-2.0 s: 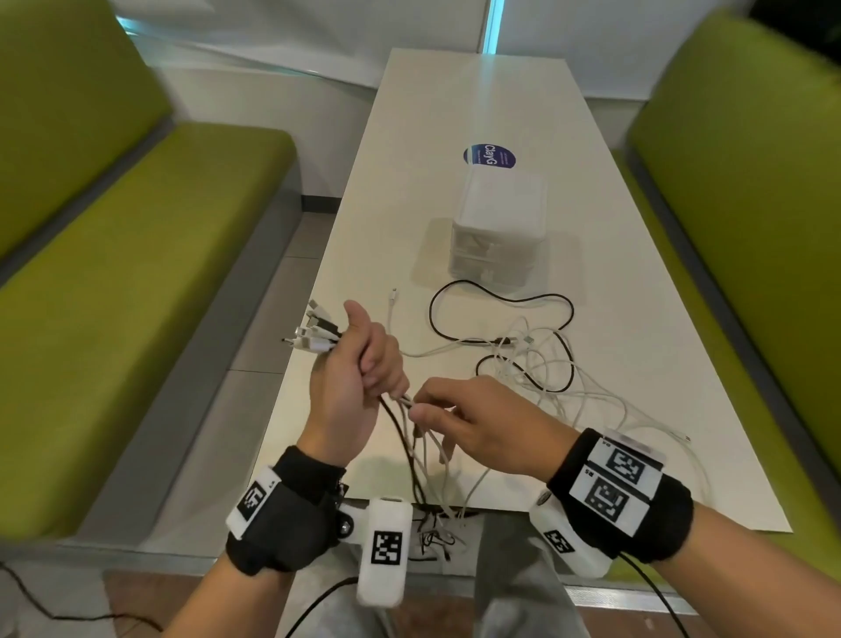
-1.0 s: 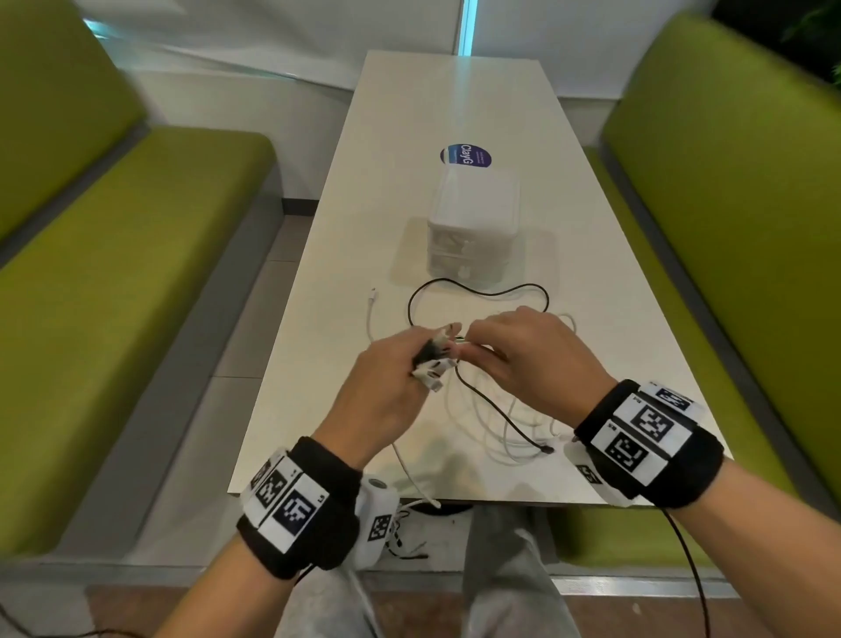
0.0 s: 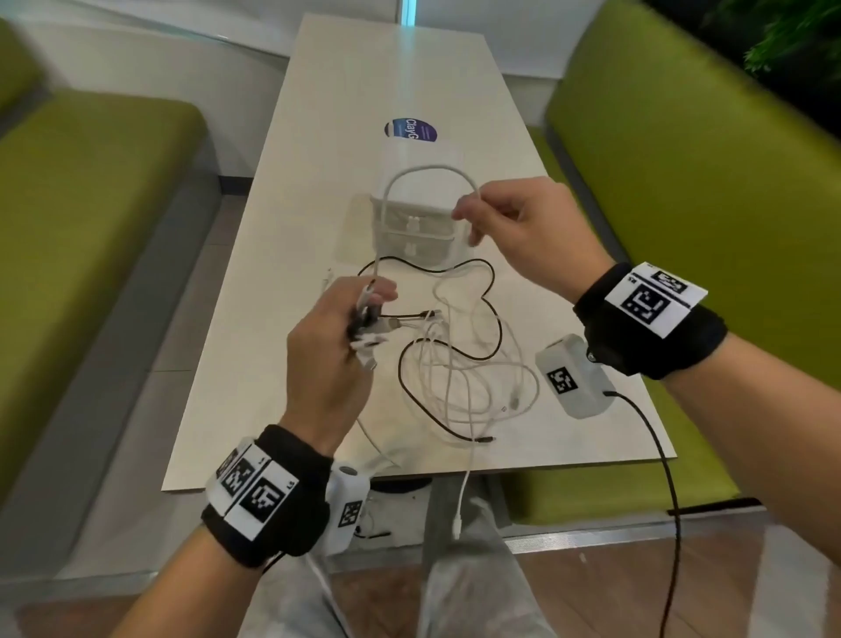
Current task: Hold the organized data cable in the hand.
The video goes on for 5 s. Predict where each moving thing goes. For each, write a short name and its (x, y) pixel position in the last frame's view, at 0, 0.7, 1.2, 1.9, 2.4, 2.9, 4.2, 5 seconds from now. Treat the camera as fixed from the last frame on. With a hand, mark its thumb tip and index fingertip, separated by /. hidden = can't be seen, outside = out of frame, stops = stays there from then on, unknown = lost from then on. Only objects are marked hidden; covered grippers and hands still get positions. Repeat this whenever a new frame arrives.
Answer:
bundle of white and black data cables: (365, 329) (403, 310) (323, 267) (272, 293) (286, 299) (290, 310) (303, 308) (308, 313)
white data cable: (470, 191) (438, 238) (403, 312) (408, 499) (442, 473) (460, 463) (376, 430) hidden
white data cable: hidden hidden hidden hidden hidden hidden (419, 333) (399, 326)
left hand: (364, 317)/(390, 296) (392, 321)/(407, 323) (347, 244)/(367, 265) (299, 268)/(329, 301) (312, 281)/(342, 311) (318, 288)/(344, 322) (343, 295)/(360, 340) (330, 295)/(356, 313)
right hand: (465, 197)/(458, 224) (429, 256)/(415, 256) (406, 347)/(408, 331) (421, 450)/(417, 473) (453, 507)/(452, 519) (477, 448)/(452, 453) (425, 317)/(428, 321) (420, 344)/(415, 351)

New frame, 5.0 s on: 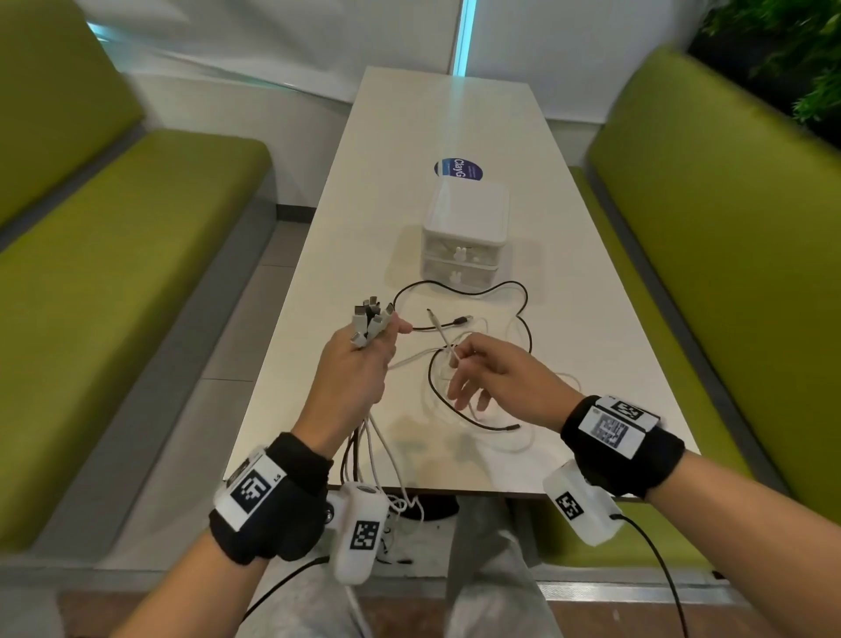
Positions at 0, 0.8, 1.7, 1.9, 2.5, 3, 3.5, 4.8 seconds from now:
bundle of white and black data cables: (371, 326) (373, 311) (401, 323) (415, 329) (362, 314) (372, 324) (418, 323) (317, 286)
black data cable: (523, 292) (523, 292) (493, 369) (517, 392) (532, 380) (451, 339) (446, 311) (488, 296)
white data cable: (447, 345) (446, 365) (455, 329) (467, 349) (462, 333) (492, 301) (492, 340) (433, 237)
left hand: (391, 312)/(412, 330) (396, 282)/(412, 330) (430, 295)/(461, 283) (449, 305)/(474, 303) (391, 289)/(424, 311) (397, 298)/(419, 293) (443, 308)/(440, 276) (348, 255)/(359, 283)
right hand: (465, 363)/(460, 370) (457, 372)/(463, 394) (456, 309)/(467, 324) (451, 321)/(439, 323) (496, 307)/(508, 336) (479, 249)/(464, 219) (456, 279)/(432, 238) (506, 331)/(520, 339)

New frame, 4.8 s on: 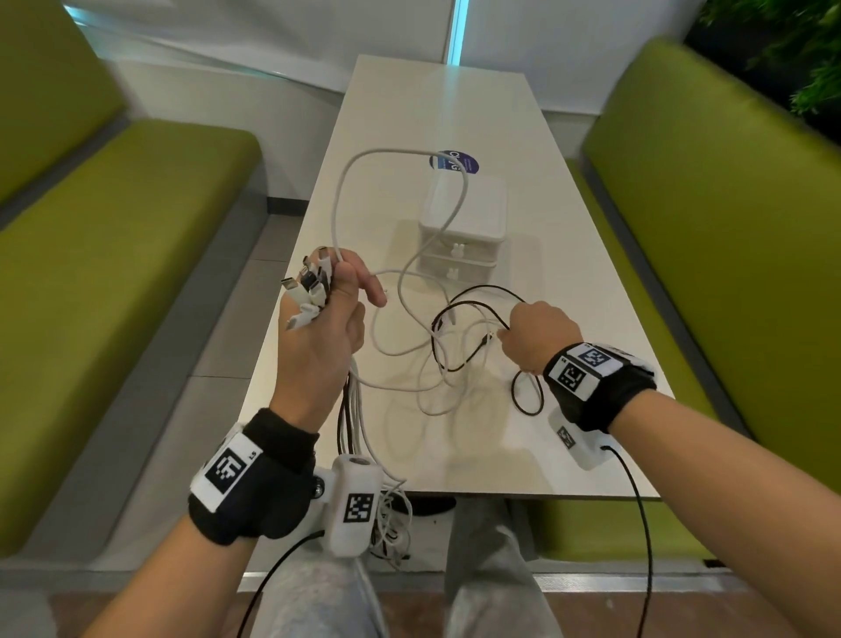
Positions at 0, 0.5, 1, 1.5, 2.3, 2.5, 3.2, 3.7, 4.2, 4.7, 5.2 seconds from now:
bundle of white and black data cables: (313, 289) (266, 295) (297, 316) (298, 337) (300, 345) (284, 342) (266, 338) (274, 339) (295, 316) (290, 313) (254, 322)
black data cable: (489, 296) (498, 290) (429, 345) stops
white data cable: (434, 237) (373, 215) (428, 267) (422, 400) (477, 446) (445, 465) hidden hidden hidden hidden hidden
white data cable: (440, 395) (440, 395) (440, 395) (440, 395) (440, 395) (440, 395) (440, 395) (374, 335) (354, 362) (448, 402) (457, 382)
left hand: (345, 256)/(356, 285) (297, 246)/(313, 270) (337, 281)/(360, 318) (338, 306)/(383, 307) (345, 305)/(398, 362) (330, 303)/(376, 354) (300, 300)/(347, 345) (306, 302)/(351, 345) (328, 272)/(382, 286) (319, 266)/(369, 300) (261, 260)/(348, 305)
right hand: (506, 329)/(520, 338) (521, 339)/(526, 349) (440, 320)/(425, 291) (435, 428)/(436, 455) (475, 398)/(479, 379) (464, 439)/(466, 448) (428, 307)/(453, 315) (442, 284)/(441, 277) (433, 324)/(419, 324) (481, 401)/(462, 407) (491, 381)/(486, 381)

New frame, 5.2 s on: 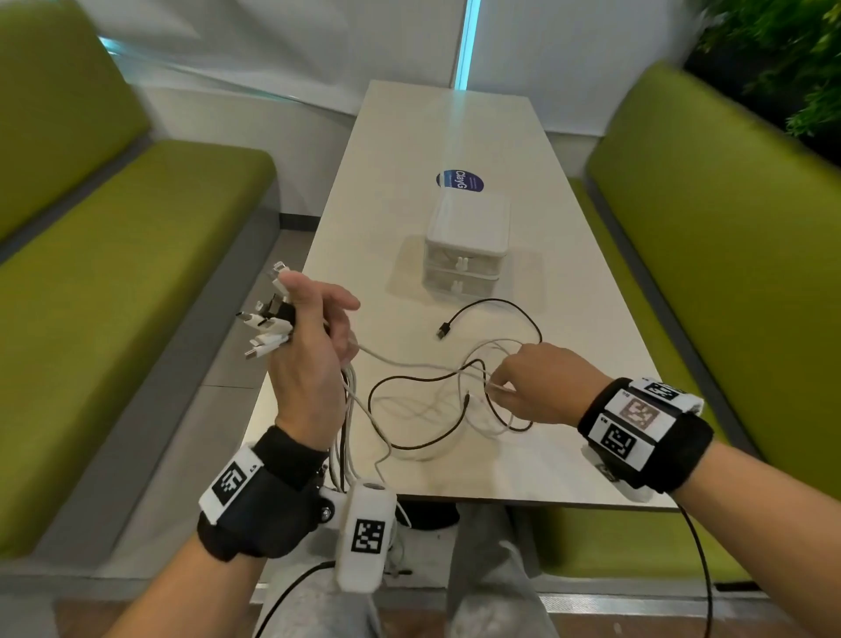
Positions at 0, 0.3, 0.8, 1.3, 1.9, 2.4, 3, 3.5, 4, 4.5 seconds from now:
bundle of white and black data cables: (273, 322) (291, 327) (279, 331) (338, 321) (353, 328) (357, 339) (349, 350) (332, 345) (289, 339) (308, 350)
white data cable: (453, 371) (483, 340) (494, 292) (460, 362) (446, 372) (446, 314) (448, 312) (471, 303) (514, 310) (468, 443)
left hand: (281, 267)/(358, 309) (309, 283)/(377, 332) (301, 278)/(354, 344) (359, 286)/(403, 279) (389, 297)/(410, 356) (396, 309)/(399, 370) (390, 323)/(379, 388) (374, 312)/(369, 374) (327, 289)/(340, 357) (345, 313)/(358, 378)
right hand: (492, 387)/(487, 388) (498, 364)/(512, 285) (573, 258)/(574, 265) (469, 342)/(419, 285) (475, 341)/(467, 292) (469, 283)/(466, 274) (458, 275)/(457, 264) (498, 258)/(487, 254) (500, 287)/(522, 364) (472, 485)/(507, 519)

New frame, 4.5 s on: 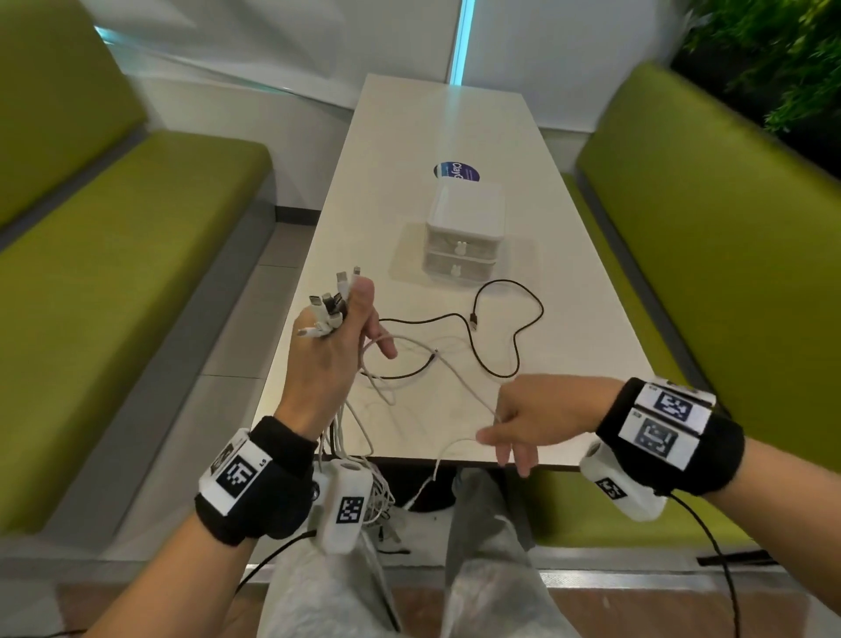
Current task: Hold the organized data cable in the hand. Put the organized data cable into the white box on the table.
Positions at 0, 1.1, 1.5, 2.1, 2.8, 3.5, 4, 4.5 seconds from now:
bundle of white and black data cables: (330, 310) (378, 295) (384, 293) (385, 309) (262, 293) (183, 307) (245, 305) (274, 319)
black data cable: (474, 345) (479, 349) (491, 383) (487, 454) (364, 408) (248, 363) hidden hidden
white data cable: (473, 392) (480, 354) (494, 365) hidden hidden hidden hidden hidden
left hand: (363, 277)/(373, 338) (423, 279)/(391, 319) (422, 267)/(443, 323) (420, 288)/(426, 323) (290, 264)/(323, 288) (197, 266)/(250, 289) (291, 283)/(322, 276) (265, 228)/(309, 284)
right hand: (474, 440)/(505, 471) (488, 326)/(482, 324) (488, 266)/(490, 259) (423, 316)/(405, 311) (315, 320)/(313, 324) (235, 336)/(238, 324) (253, 368)/(216, 356) (256, 343)/(281, 373)

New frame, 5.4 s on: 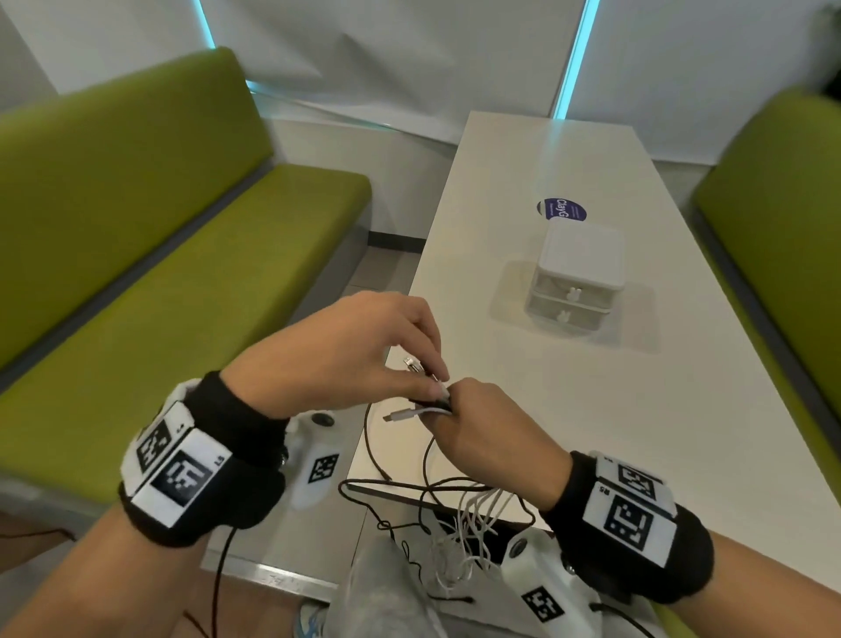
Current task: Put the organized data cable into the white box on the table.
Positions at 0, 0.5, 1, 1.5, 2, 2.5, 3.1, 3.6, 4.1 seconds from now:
bundle of white and black data cables: (431, 399) (444, 386) (454, 393) (456, 400) (420, 402) (348, 368) (265, 240) (279, 180) (314, 236)
left hand: (452, 391)/(449, 386) (448, 346)/(454, 346) (463, 360)/(476, 364) (460, 358)/(473, 366) (455, 322)/(482, 372) (321, 281)/(407, 318) (244, 263)/(284, 279) (278, 259)/(265, 250) (332, 306)/(315, 310)
right hand: (422, 403)/(449, 434) (425, 394)/(465, 425) (441, 400)/(474, 429) (437, 410)/(455, 430) (385, 403)/(392, 414) (296, 391)/(311, 385) (221, 246)/(247, 267) (213, 168)/(254, 204) (287, 138)/(317, 168)

